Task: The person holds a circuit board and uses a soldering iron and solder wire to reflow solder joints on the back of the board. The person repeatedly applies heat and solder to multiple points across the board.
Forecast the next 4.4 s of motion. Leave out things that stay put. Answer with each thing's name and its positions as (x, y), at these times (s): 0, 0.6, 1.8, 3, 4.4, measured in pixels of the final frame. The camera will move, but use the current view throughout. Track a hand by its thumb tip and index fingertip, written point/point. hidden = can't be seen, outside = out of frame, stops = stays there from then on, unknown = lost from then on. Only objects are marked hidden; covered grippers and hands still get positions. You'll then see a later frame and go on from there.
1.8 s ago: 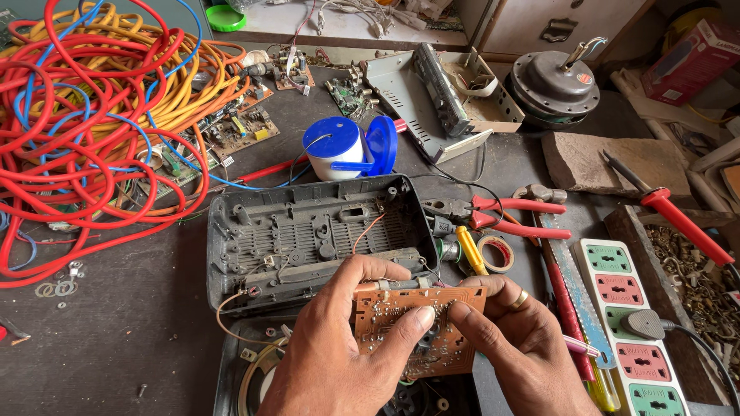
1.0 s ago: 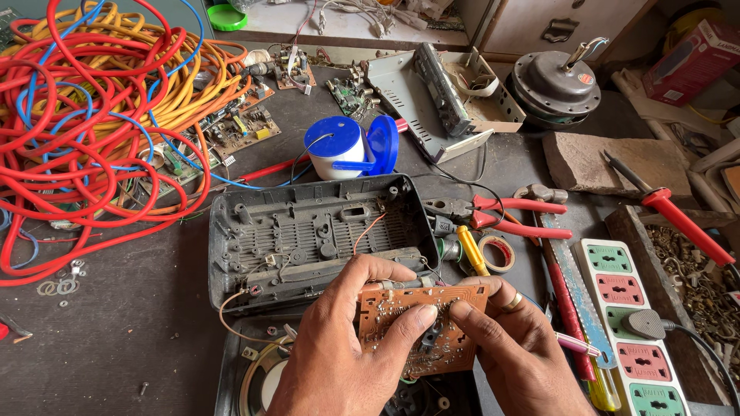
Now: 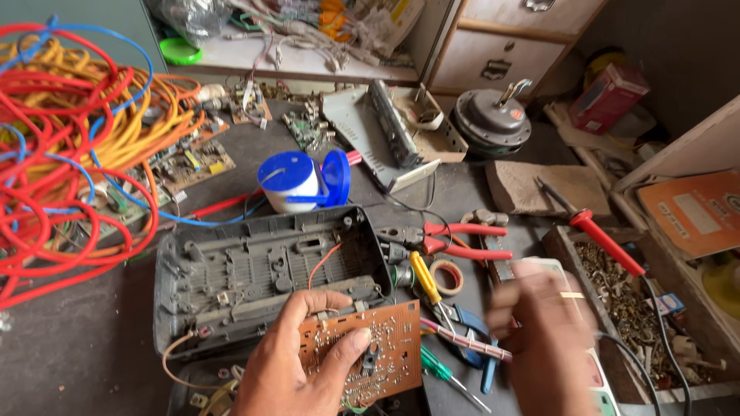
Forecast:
brown circuit board: (363, 355) (349, 346) (355, 356) (354, 357) (356, 367)
red-handled soldering iron: (585, 223) (585, 223) (585, 223) (585, 223) (570, 254)
green spool of solder wire: (401, 276) (401, 276) (491, 316) (467, 305) (467, 307)
left hand: (358, 338)/(339, 308) (350, 325)/(332, 301) (353, 334)/(331, 312) stops
right hand: (532, 272)/(521, 279) (645, 260)/(613, 273) (466, 313)/(474, 303) (470, 318)/(471, 303) (561, 255)/(569, 244)

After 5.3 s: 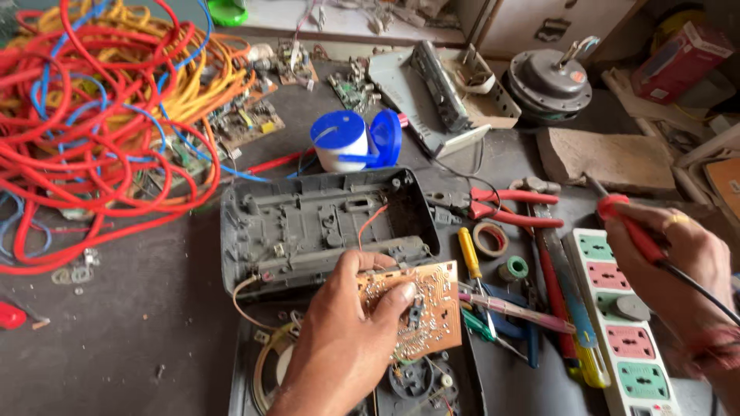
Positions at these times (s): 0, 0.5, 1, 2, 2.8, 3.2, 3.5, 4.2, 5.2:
red-handled soldering iron: (617, 211) outside (695, 350) (631, 339) (625, 338) (619, 338) (618, 338) (689, 228) (646, 203)
right hand: (612, 216)/(620, 196) outside/(725, 282) (732, 353)/(721, 381) (653, 323)/(645, 343) (650, 322)/(636, 339) (642, 324)/(627, 340) (639, 320)/(623, 335) (707, 232)/(693, 239) (644, 193)/(650, 191)

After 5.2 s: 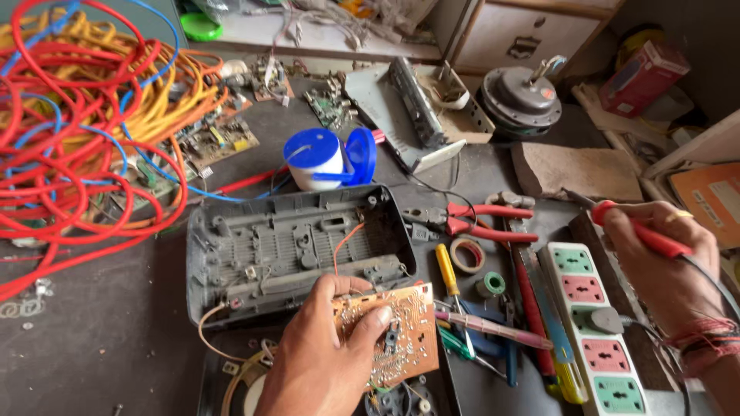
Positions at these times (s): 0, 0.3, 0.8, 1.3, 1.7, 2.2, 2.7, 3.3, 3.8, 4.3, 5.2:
red-handled soldering iron: (610, 216) (639, 220) (635, 348) (659, 348) (691, 352) (689, 351) (691, 347) (686, 333) (610, 244) (505, 275) (605, 279)
green spool of solder wire: (490, 284) (490, 284) (490, 284) (490, 284) (490, 284) (490, 284) (490, 284) (485, 242) (368, 293) (392, 307) (354, 305)
left hand: (381, 307)/(357, 291) (381, 308)/(362, 297) (378, 309)/(357, 296) (381, 316)/(358, 300) (385, 320)/(360, 292) (372, 330)/(345, 280) (482, 312)/(468, 284) (491, 255)/(474, 244) (390, 304)/(377, 280) (417, 315)/(401, 299) (375, 301)/(374, 299)
right hand: (608, 206)/(615, 204) (629, 219)/(621, 222) (675, 364)/(660, 344) (678, 354)/(667, 334) (670, 348)/(658, 337) (666, 341)/(652, 333) (679, 342)/(660, 333) (683, 341)/(660, 332) (669, 268)/(628, 249) (454, 321)/(503, 306) (630, 301)/(611, 260)

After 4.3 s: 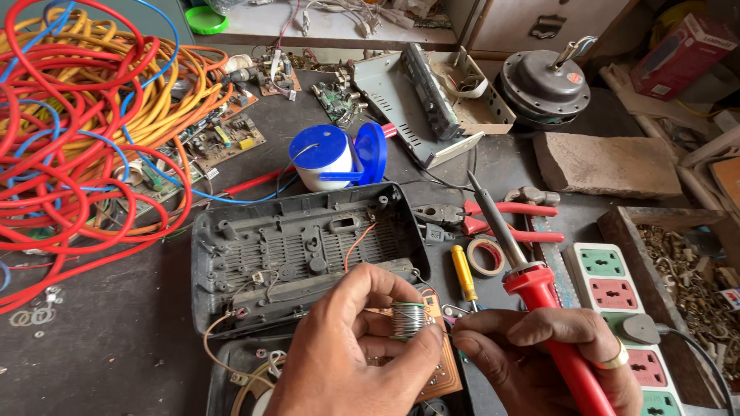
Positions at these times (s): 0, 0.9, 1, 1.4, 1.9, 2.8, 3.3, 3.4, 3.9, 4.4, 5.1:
red-handled soldering iron: (533, 285) (648, 291) (660, 303) (653, 337) (617, 348) (550, 332) stops
green spool of solder wire: (408, 320) (367, 317) (361, 314) (358, 314) (358, 313) (365, 310) stops
left hand: (435, 329)/(417, 311) (389, 313)/(388, 309) (383, 321)/(371, 320) (378, 332)/(371, 327) (382, 306)/(370, 298) (383, 306)/(372, 298) stops
right hand: (475, 335)/(530, 320) (678, 316)/(654, 268) (694, 319)/(671, 278) (703, 339)/(687, 314) (666, 323)/(652, 316) (584, 319)/(581, 324) (583, 319)/(576, 319) (586, 324)/(578, 322) (582, 325)/(574, 320) (581, 325)/(579, 324) (585, 324)/(581, 319)

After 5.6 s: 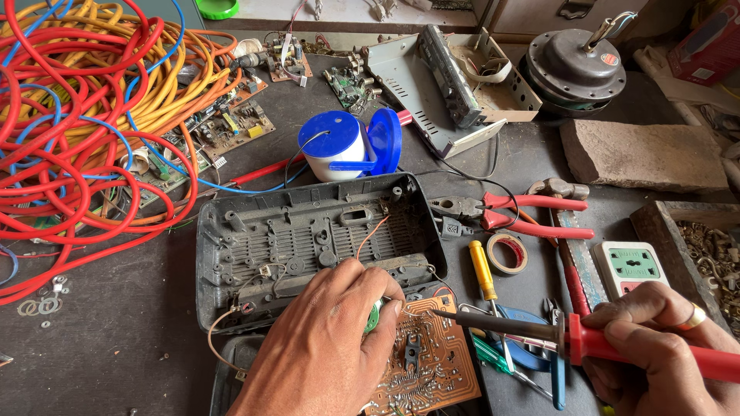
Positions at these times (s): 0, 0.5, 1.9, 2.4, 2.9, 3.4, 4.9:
red-handled soldering iron: (582, 341) (568, 341) (584, 251) (562, 266) stops
right hand: (627, 333)/(612, 325) (612, 335)/(605, 332) (622, 237)/(601, 235) (595, 242)/(574, 243) (582, 248)/(568, 247) (588, 244)/(573, 245) (589, 251)/(572, 253)

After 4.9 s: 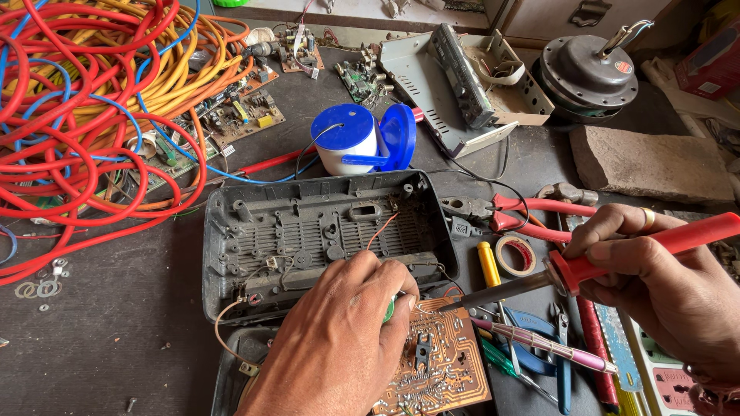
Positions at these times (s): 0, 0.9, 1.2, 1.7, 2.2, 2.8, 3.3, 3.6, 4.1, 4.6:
right hand: (604, 254)/(585, 256) (600, 255)/(591, 258) (596, 253)/(607, 266) (595, 249)/(593, 259) (593, 246)/(588, 258) (591, 251)/(581, 256) (606, 254)/(597, 257) (603, 252)/(584, 254) (596, 252)/(587, 257) (614, 266)/(601, 263)

